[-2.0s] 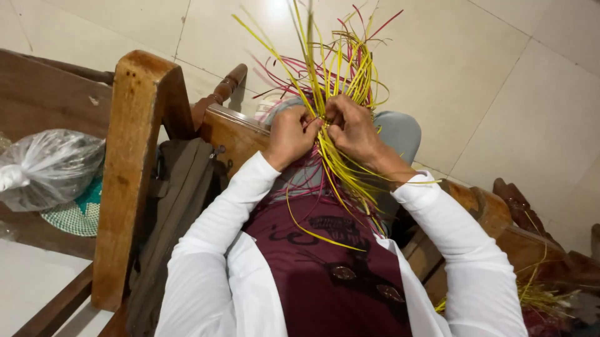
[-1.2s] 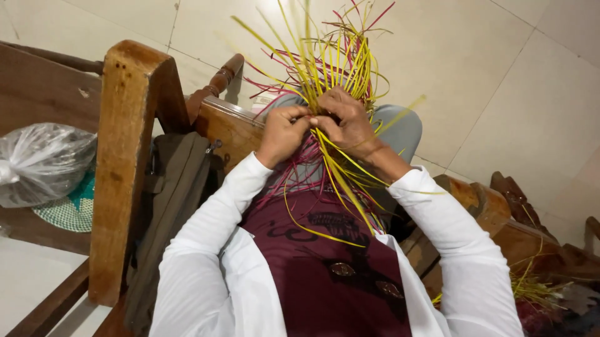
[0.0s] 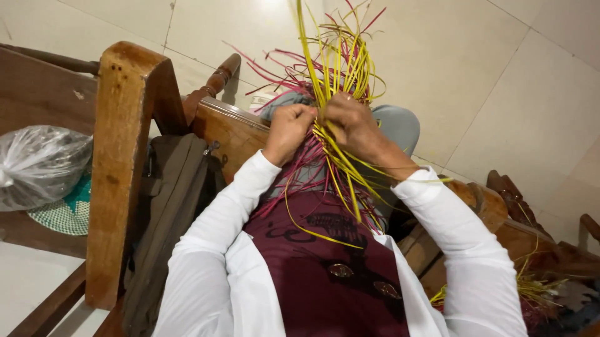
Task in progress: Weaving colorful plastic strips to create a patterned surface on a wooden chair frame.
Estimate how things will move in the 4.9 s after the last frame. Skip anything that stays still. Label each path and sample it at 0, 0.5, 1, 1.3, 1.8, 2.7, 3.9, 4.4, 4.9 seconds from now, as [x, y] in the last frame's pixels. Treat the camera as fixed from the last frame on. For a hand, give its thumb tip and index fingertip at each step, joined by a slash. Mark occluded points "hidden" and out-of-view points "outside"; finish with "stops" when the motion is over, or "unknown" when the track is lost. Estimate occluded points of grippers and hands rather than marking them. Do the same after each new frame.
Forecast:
yellow and magenta woven piece with loose strips: [326, 120] [329, 124] [331, 128] [330, 128] [333, 130] [334, 127] [325, 119] [315, 118] [322, 131]
left hand: [313, 110]/[319, 113] [326, 112]/[325, 115] [325, 118]/[326, 122] [320, 119]/[324, 118] [324, 116]/[330, 114] [330, 115]/[331, 117] [316, 123]/[313, 120] [297, 115]/[294, 114] [307, 129]/[306, 129]
right hand: [323, 116]/[320, 123] [326, 110]/[325, 103] [323, 112]/[321, 113] [323, 115]/[321, 111] [333, 122]/[329, 112] [336, 128]/[338, 119] [320, 141]/[306, 145] [320, 184]/[313, 179] [322, 192]/[319, 194]

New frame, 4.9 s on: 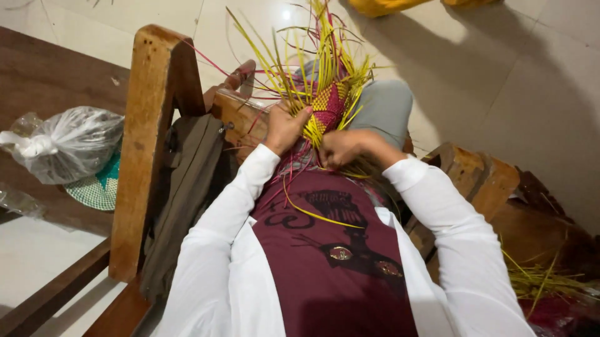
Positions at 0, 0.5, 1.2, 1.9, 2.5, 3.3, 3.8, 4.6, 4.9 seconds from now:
left hand: [311, 108]/[311, 108] [323, 108]/[321, 107] [331, 119]/[326, 108] [304, 116]/[304, 118] [305, 117]/[306, 121] [294, 122]/[301, 123] [307, 118]/[312, 119] [310, 116]/[315, 117] [307, 125]/[309, 118]
right hand: [327, 168]/[325, 171] [317, 110]/[315, 105] [254, 129]/[239, 136] [333, 116]/[329, 104] [302, 112]/[300, 106] [311, 125]/[308, 122] [312, 126]/[312, 125] [308, 125]/[311, 124] [300, 108]/[302, 108]

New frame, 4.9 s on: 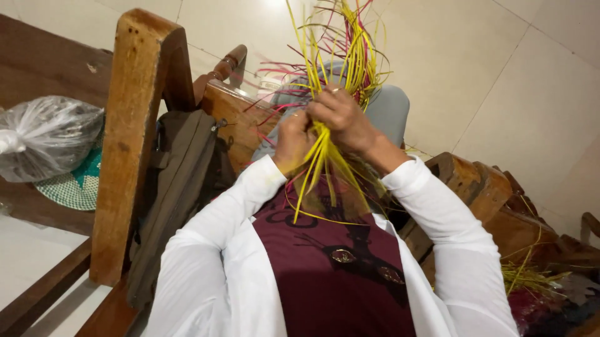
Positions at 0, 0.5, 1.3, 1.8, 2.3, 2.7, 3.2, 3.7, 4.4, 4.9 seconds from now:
left hand: [310, 127]/[313, 121] [314, 119]/[318, 113] [321, 110]/[323, 114] [320, 110]/[324, 112] [331, 107]/[334, 103] [332, 111]/[338, 110] [332, 112]/[334, 113] [318, 112]/[324, 105] [310, 114]/[314, 114] [311, 116]/[310, 115]
right hand: [308, 115]/[309, 113] [318, 117]/[314, 109] [328, 124]/[326, 119] [344, 123]/[325, 112] [334, 106]/[335, 101] [332, 102]/[330, 98] [336, 120]/[333, 118] [334, 106]/[335, 100] [316, 159]/[311, 160] [310, 158]/[309, 159]

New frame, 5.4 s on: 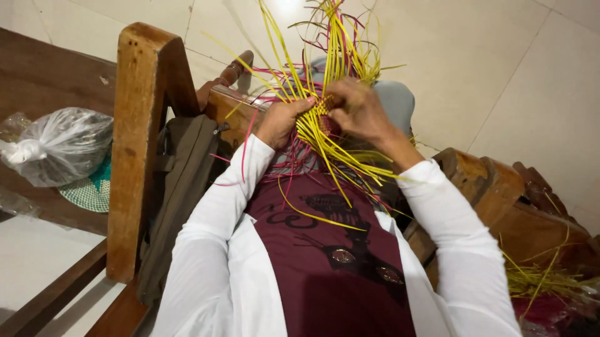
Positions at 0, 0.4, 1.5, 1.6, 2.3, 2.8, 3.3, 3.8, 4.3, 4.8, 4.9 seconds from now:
left hand: [314, 101]/[314, 99] [310, 106]/[310, 104] [318, 84]/[322, 90] [310, 99]/[312, 100] [319, 116]/[317, 108] [311, 114]/[311, 107] [325, 105]/[323, 103] [310, 101]/[309, 104] [315, 92]/[317, 96] [308, 99]/[310, 99] [312, 101]/[314, 98]
right hand: [330, 112]/[322, 96] [310, 89]/[317, 94] [311, 112]/[318, 104] [312, 110]/[314, 104] [314, 101]/[313, 99] [310, 97]/[310, 97] [309, 94]/[311, 93] [313, 105]/[314, 100] [307, 94]/[311, 96] [309, 102]/[313, 98] [310, 101]/[315, 98]

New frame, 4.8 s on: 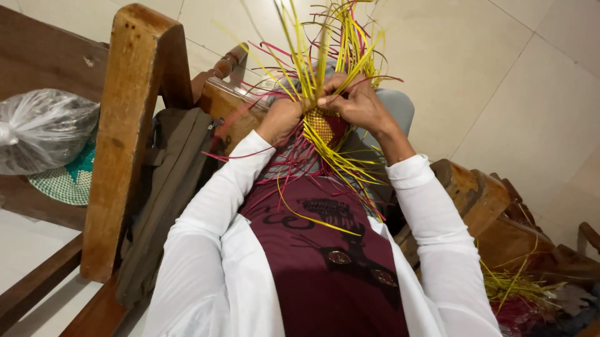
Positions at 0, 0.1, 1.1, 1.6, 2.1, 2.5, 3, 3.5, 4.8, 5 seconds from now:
yellow and magenta woven piece with loose strips: [323, 119] [324, 119] [329, 122] [335, 120] [339, 125] [336, 120] [337, 120] [332, 125] [332, 123] [332, 119]
left hand: [311, 100]/[312, 100] [316, 102]/[317, 99] [336, 119]/[331, 124] [323, 113]/[317, 125] [354, 105]/[346, 100] [335, 96]/[331, 96] [329, 118]/[337, 109] [330, 120]/[327, 119] [327, 113]/[323, 117] [323, 108]/[319, 110]
right hand: [314, 104]/[319, 100] [317, 103]/[322, 100] [324, 104]/[326, 104] [328, 134]/[332, 131] [338, 120]/[345, 116] [334, 112]/[336, 110] [333, 102]/[328, 102] [320, 109]/[321, 108] [321, 111]/[323, 108] [328, 104]/[329, 105]

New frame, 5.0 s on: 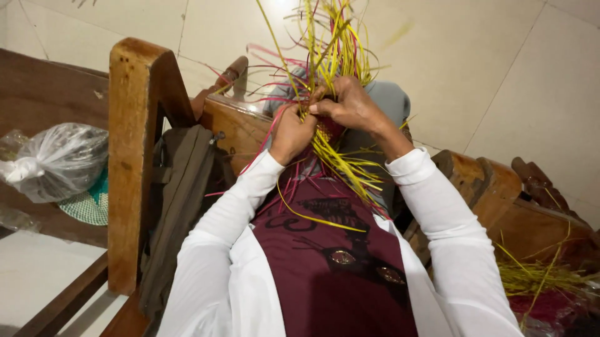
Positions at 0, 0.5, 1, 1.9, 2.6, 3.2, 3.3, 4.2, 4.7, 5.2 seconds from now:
yellow and magenta woven piece with loose strips: [323, 120] [329, 109] [325, 113] [325, 109] [314, 119] [316, 114] [316, 115] [314, 114] [311, 115] [308, 116]
left hand: [314, 111]/[312, 113] [311, 113]/[310, 118] [320, 110]/[315, 116] [319, 97]/[312, 105] [310, 99]/[310, 92] [304, 101]/[304, 96] [302, 100]/[302, 95] [296, 96]/[296, 93] [300, 97]/[301, 94] [305, 104]/[307, 100]
right hand: [315, 107]/[317, 107] [325, 151]/[315, 143] [332, 118]/[328, 117] [325, 115]/[327, 109] [322, 104]/[319, 99] [330, 116]/[330, 105] [333, 106]/[328, 100] [328, 109]/[328, 100] [319, 104]/[321, 101] [307, 106]/[313, 104]

